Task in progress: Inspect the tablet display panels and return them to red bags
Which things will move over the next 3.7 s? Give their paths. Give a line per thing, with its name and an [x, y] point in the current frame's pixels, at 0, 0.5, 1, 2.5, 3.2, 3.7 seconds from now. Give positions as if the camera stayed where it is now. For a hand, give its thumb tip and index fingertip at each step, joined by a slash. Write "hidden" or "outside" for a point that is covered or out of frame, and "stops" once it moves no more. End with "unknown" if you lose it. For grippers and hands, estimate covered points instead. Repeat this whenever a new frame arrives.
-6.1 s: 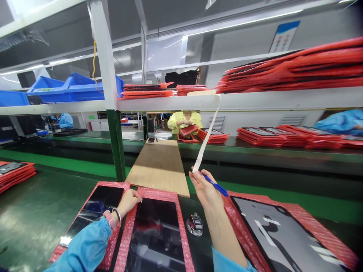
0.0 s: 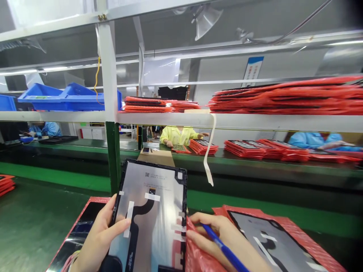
blue pen: [225, 250] hidden hidden [227, 212] [218, 216] [218, 218]
tablet display panel: [150, 221] [131, 215] [154, 215] [154, 201] [153, 188] [172, 205]
red bubble-wrap bag: [200, 253] hidden hidden [173, 248] stops
left hand: [132, 216]/[128, 192] [115, 200]/[112, 180] [137, 195]/[134, 180] [139, 184]/[140, 172] [143, 190]/[144, 176] [168, 240]/[183, 229]

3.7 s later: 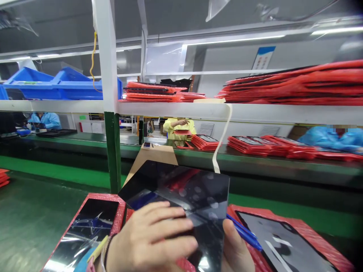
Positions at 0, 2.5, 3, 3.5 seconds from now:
blue pen: [244, 232] hidden hidden [233, 253]
tablet display panel: [181, 212] [149, 205] [146, 211] [155, 212]
left hand: [178, 255]/[199, 245] [106, 175]/[107, 176] [111, 172]/[111, 174] [115, 179]/[121, 186]

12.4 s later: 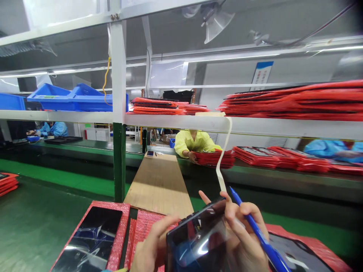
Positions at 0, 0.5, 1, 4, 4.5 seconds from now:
blue pen: [259, 233] [259, 230] [255, 229] [249, 230] [257, 229]
tablet display panel: [200, 243] [203, 242] [196, 238] [187, 237] [196, 234]
right hand: [229, 213]/[238, 214] [231, 213]/[239, 213] [219, 206]/[228, 207] [214, 204]/[222, 204] [225, 210]/[240, 204]

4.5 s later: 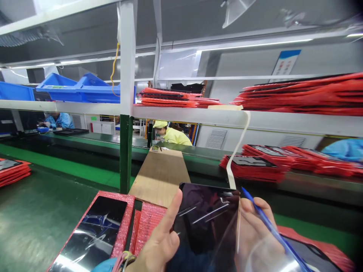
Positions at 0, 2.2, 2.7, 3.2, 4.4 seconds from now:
blue pen: [273, 230] hidden hidden outside outside
tablet display panel: [205, 230] [161, 267] [147, 265] [93, 234] [95, 230]
red bubble-wrap bag: [150, 227] [150, 227] [160, 271] [99, 244] [98, 237]
tablet display panel: hidden hidden [194, 266] [194, 266] outside
left hand: [177, 229]/[181, 193] [144, 257]/[139, 246] [140, 243]/[142, 225] [91, 217]/[92, 209] [170, 249]/[171, 237]

